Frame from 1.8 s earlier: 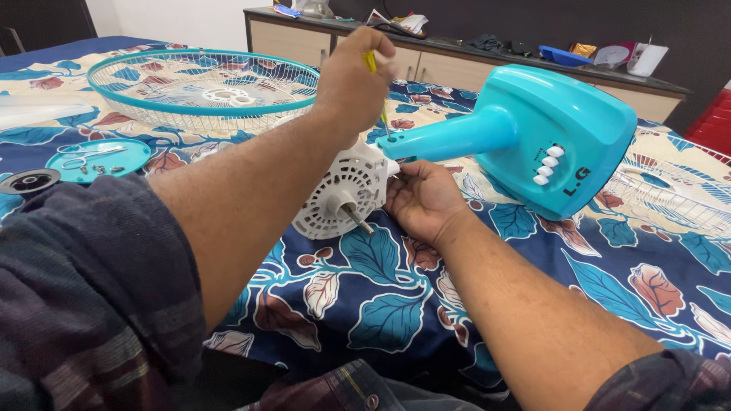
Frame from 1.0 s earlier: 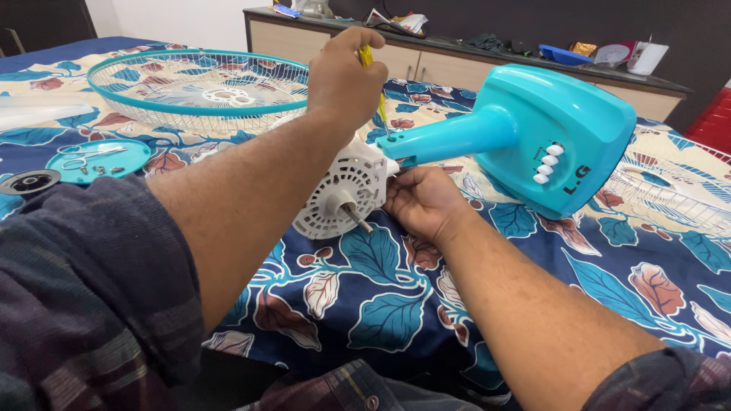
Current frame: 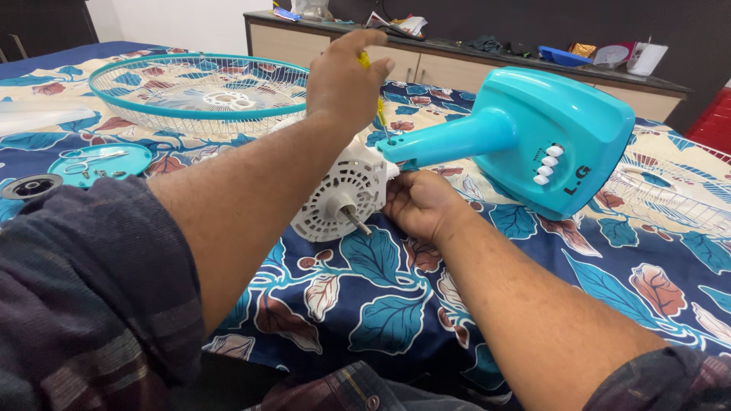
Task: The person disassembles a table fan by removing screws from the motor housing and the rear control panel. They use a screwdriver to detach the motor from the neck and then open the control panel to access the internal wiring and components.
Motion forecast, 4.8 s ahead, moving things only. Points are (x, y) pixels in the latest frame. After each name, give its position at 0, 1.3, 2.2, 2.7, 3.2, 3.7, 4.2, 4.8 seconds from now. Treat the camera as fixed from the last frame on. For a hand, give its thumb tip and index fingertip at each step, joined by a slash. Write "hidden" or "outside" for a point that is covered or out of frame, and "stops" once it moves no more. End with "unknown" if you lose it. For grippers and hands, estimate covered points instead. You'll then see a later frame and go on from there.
yellow-handled screwdriver: (376, 91) (377, 83) (198, 139) (195, 136) hidden hidden hidden (170, 178)
long metal bolt: hidden hidden hidden (392, 141) (392, 141) (392, 141) (337, 122) (272, 98)
left hand: (388, 64)/(378, 42) (380, 66)/(367, 66) (177, 119)/(169, 124) (219, 136)/(180, 132) (222, 145)/(201, 136) (376, 139)/(369, 119) (390, 140)/(381, 132) (258, 103)/(256, 104)
right hand: (393, 173)/(375, 166) (394, 171)/(375, 163) (402, 127)/(376, 154) (396, 138)/(377, 155) (397, 140)/(376, 161) (414, 132)/(377, 160) (415, 131)/(375, 164) (401, 189)/(391, 176)

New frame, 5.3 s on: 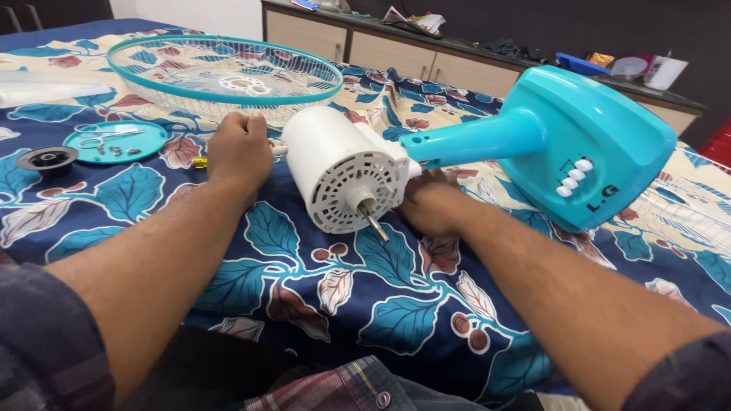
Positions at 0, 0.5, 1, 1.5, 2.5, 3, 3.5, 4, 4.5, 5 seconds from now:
long metal bolt: hidden hidden hidden hidden hidden (166, 105) (156, 163) hidden hidden hidden
left hand: (256, 115)/(255, 132) (256, 119)/(253, 135) (259, 117)/(255, 133) (260, 119)/(257, 134) (257, 118)/(253, 131) (153, 102)/(155, 104) (153, 181)/(147, 170) (216, 166)/(238, 185) (238, 169)/(262, 167) (187, 154)/(178, 153)
right hand: (399, 205)/(399, 197) (393, 212)/(383, 201) (400, 209)/(400, 202) (402, 209)/(394, 204) (414, 190)/(415, 186) (408, 189)/(414, 187) (314, 127)/(329, 125) (225, 200)/(229, 196) (252, 201)/(250, 189) (404, 172)/(407, 160)

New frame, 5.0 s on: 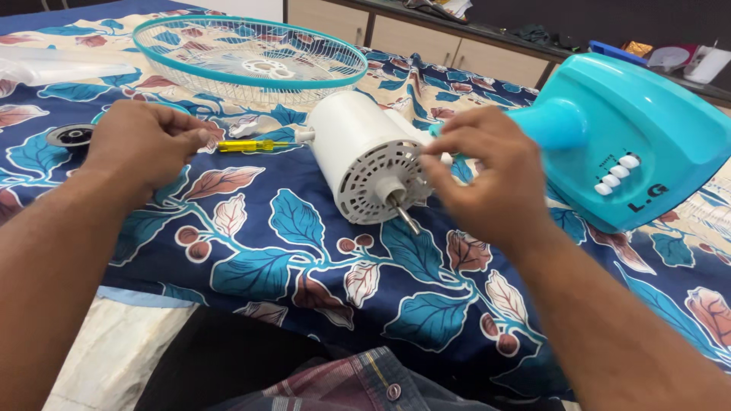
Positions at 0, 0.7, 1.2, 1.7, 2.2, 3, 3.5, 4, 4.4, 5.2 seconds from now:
white fan motor housing: (369, 156) (369, 156) (376, 154) (369, 143) (368, 143) (382, 146) (384, 147) (402, 147) stops
turquoise fan base with neck: (617, 139) (617, 139) (628, 143) (631, 148) (655, 158) (665, 154) (677, 163) (692, 168) (708, 173) (715, 174)
white motor cable: hidden hidden hidden (485, 204) (485, 204) (485, 204) (485, 204) (485, 204) (497, 209) (515, 216)
left hand: (213, 138)/(205, 137) (200, 108)/(192, 105) (361, 196)/(356, 100) (346, 161)/(345, 103) (330, 142)/(332, 98) (342, 145)/(325, 105) (338, 205)/(336, 98) (347, 198)/(335, 92) (487, 256)/(503, 201) (491, 213)/(469, 218)
right hand: (428, 162)/(431, 150) (672, 188)/outside (617, 197)/(633, 185) (638, 196)/(667, 184) (681, 202)/outside (663, 194)/(706, 167) (499, 218)/(509, 196) (522, 217)/(520, 201) (514, 217)/(520, 207) (534, 217)/(533, 209)

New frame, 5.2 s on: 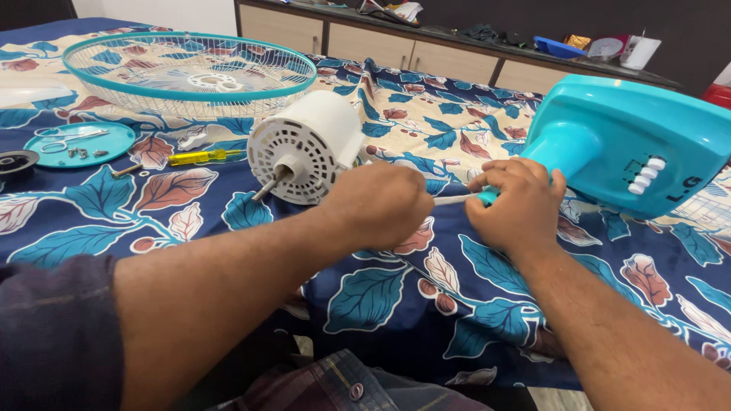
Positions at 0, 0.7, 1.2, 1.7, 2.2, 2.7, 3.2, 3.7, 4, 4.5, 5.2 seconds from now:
white fan motor housing: (305, 145) (305, 145) (293, 145) (302, 125) (341, 38) outside outside (392, 61) stops
turquoise fan base with neck: (617, 145) (608, 140) (648, 54) stops
white motor cable: (449, 200) (464, 119) stops
left hand: (427, 199)/(410, 206) (385, 165)/(361, 160) (284, 164)/(281, 201) (297, 153)/(288, 175) (322, 73)/(313, 107) (328, 10)/(302, 38) (338, 56)/(299, 45) (350, 101)/(314, 60) (348, 131)/(315, 94) (301, 178)/(281, 139) (305, 216)/(280, 176)
right hand: (475, 200)/(474, 193) (476, 205)/(471, 193) (370, 215)/(389, 173) (342, 203)/(370, 156) (368, 124)/(398, 79) (365, 65)/(404, 19) (371, 83)/(411, 42) (363, 102)/(400, 60) (364, 123)/(396, 78) (353, 214)/(355, 161) (382, 241)/(374, 203)

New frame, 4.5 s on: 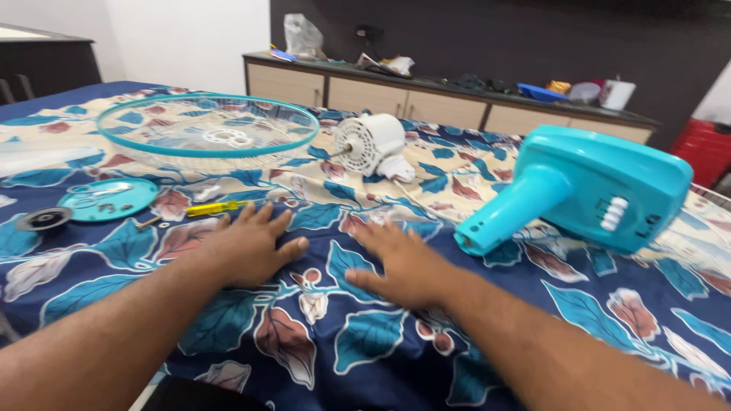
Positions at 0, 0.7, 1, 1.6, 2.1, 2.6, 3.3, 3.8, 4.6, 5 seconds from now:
turquoise fan base with neck: (589, 188) (589, 188) (589, 188) (581, 205) (578, 202) (467, 171) (451, 208) (417, 195) (410, 192) (410, 192)
left hand: (305, 245)/(288, 210) (308, 281)/(287, 243) (418, 278)/(400, 248) (463, 249)/(442, 223) (456, 207)/(439, 168) (433, 153)/(445, 152) (366, 214)/(406, 166) (346, 204)/(351, 177) (339, 296)/(322, 247) (273, 228)/(271, 218)
right hand: (350, 279)/(353, 230) (376, 305)/(369, 269) (549, 247)/(566, 237) (594, 247)/(623, 234) (568, 210)/(618, 217) (429, 206)/(471, 173) (502, 216)/(497, 188) (453, 194)/(462, 187) (431, 266)/(498, 226) (442, 251)/(499, 230)

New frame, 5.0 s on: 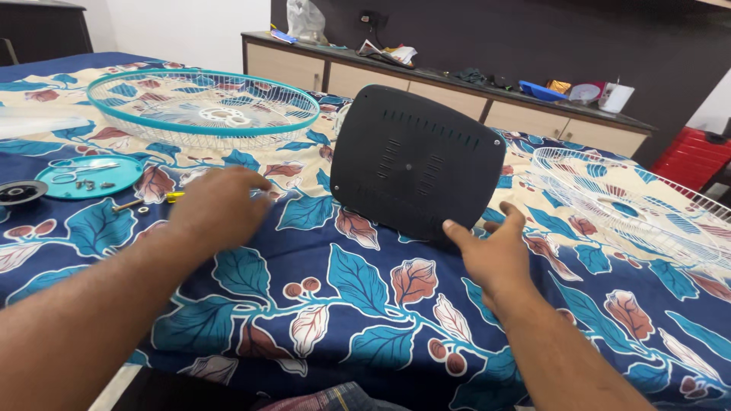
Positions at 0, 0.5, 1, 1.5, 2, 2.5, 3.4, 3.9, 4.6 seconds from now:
yellow-handled screwdriver: (176, 198) (232, 201) (279, 203) (340, 204) (337, 209) (359, 219) (359, 236) (359, 236) (374, 231)
turquoise fan base with neck: (415, 163) (417, 167) (422, 165) (436, 168) (436, 168) (436, 168) (444, 174) stops
left hand: (271, 199)/(268, 189) (223, 206)/(233, 200) (300, 170)/(301, 162) (343, 206)/(335, 196) (340, 198)/(335, 184) (329, 166)/(341, 147) (358, 198)/(369, 194) stops
right hand: (448, 227)/(509, 207) (442, 223)/(497, 207) (453, 228)/(491, 214) (463, 205)/(493, 211) (318, 231)/(321, 228) (355, 214)/(351, 226) (355, 217)/(349, 231) (352, 221)/(347, 231) (371, 205)/(362, 221)

